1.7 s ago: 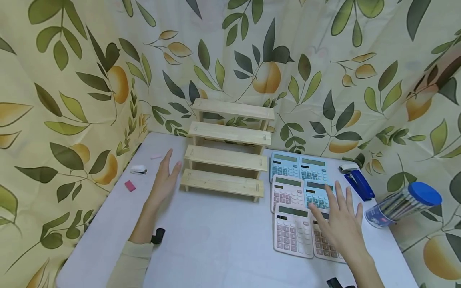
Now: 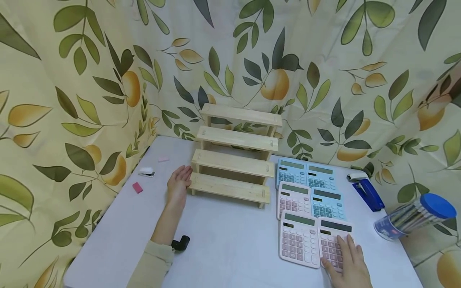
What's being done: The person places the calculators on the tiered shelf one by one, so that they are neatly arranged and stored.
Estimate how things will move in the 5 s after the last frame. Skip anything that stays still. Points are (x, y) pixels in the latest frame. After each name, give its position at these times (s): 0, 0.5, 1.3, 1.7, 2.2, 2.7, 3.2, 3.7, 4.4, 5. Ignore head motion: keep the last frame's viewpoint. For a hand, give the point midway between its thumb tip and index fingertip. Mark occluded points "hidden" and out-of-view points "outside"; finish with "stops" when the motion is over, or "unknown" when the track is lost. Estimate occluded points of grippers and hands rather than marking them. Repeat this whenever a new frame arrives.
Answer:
pink calculator: (337, 243) (338, 244) (342, 244) (342, 239) (334, 221) (325, 204) (312, 190) (297, 179) (282, 161) (269, 143)
right hand: (335, 246) (337, 249) (340, 250) (340, 242) (333, 224) (324, 209) (310, 196) (296, 185) (281, 167) (269, 150)

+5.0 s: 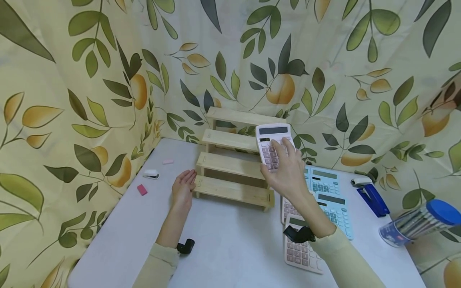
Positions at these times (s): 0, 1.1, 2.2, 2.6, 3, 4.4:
pink calculator: (276, 146) (254, 119) (238, 108) (235, 111) (232, 111) (230, 112)
right hand: (275, 154) (252, 125) (237, 113) (235, 110) (232, 110) (276, 149)

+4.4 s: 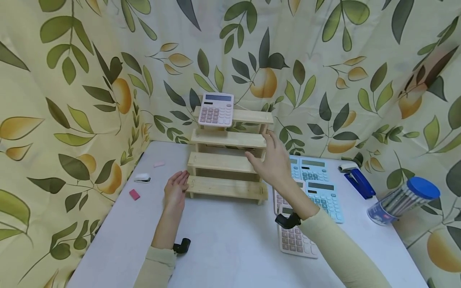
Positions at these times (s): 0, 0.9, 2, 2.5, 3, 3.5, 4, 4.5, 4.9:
pink calculator: (298, 233) (298, 233) (298, 233) (296, 229) (296, 229) (296, 231) (296, 229) (298, 218) (297, 205)
right hand: (263, 143) (282, 175) (295, 211) (293, 225) (293, 229) (295, 229) (295, 227) (297, 216) (297, 204)

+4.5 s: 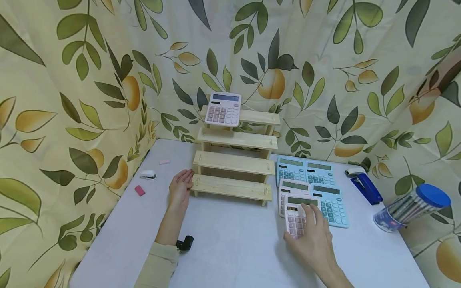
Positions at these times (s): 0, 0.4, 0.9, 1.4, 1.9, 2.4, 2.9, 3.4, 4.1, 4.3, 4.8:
pink calculator: (303, 221) (303, 208) (301, 193) (295, 177) (291, 162) (284, 149) (277, 135) (270, 127) (263, 115) (262, 112) (260, 109)
right hand: (302, 219) (302, 207) (299, 191) (295, 177) (290, 164) (283, 151) (277, 137) (269, 129) (262, 117) (260, 113) (258, 110)

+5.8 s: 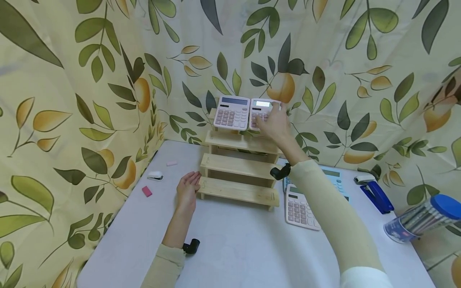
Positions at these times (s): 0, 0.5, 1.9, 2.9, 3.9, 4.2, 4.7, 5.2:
right hand: (274, 109) (282, 112) (306, 160) (305, 198) (297, 205) stops

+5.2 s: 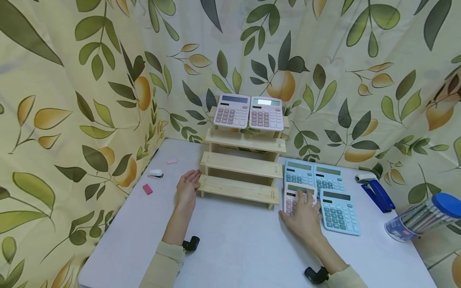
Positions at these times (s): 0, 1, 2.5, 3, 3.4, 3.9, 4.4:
pink calculator: (301, 204) (306, 195) (300, 170) (289, 165) (281, 160) (273, 156) (267, 153)
right hand: (297, 201) (305, 191) (298, 168) (288, 163) (280, 159) (273, 155) (266, 152)

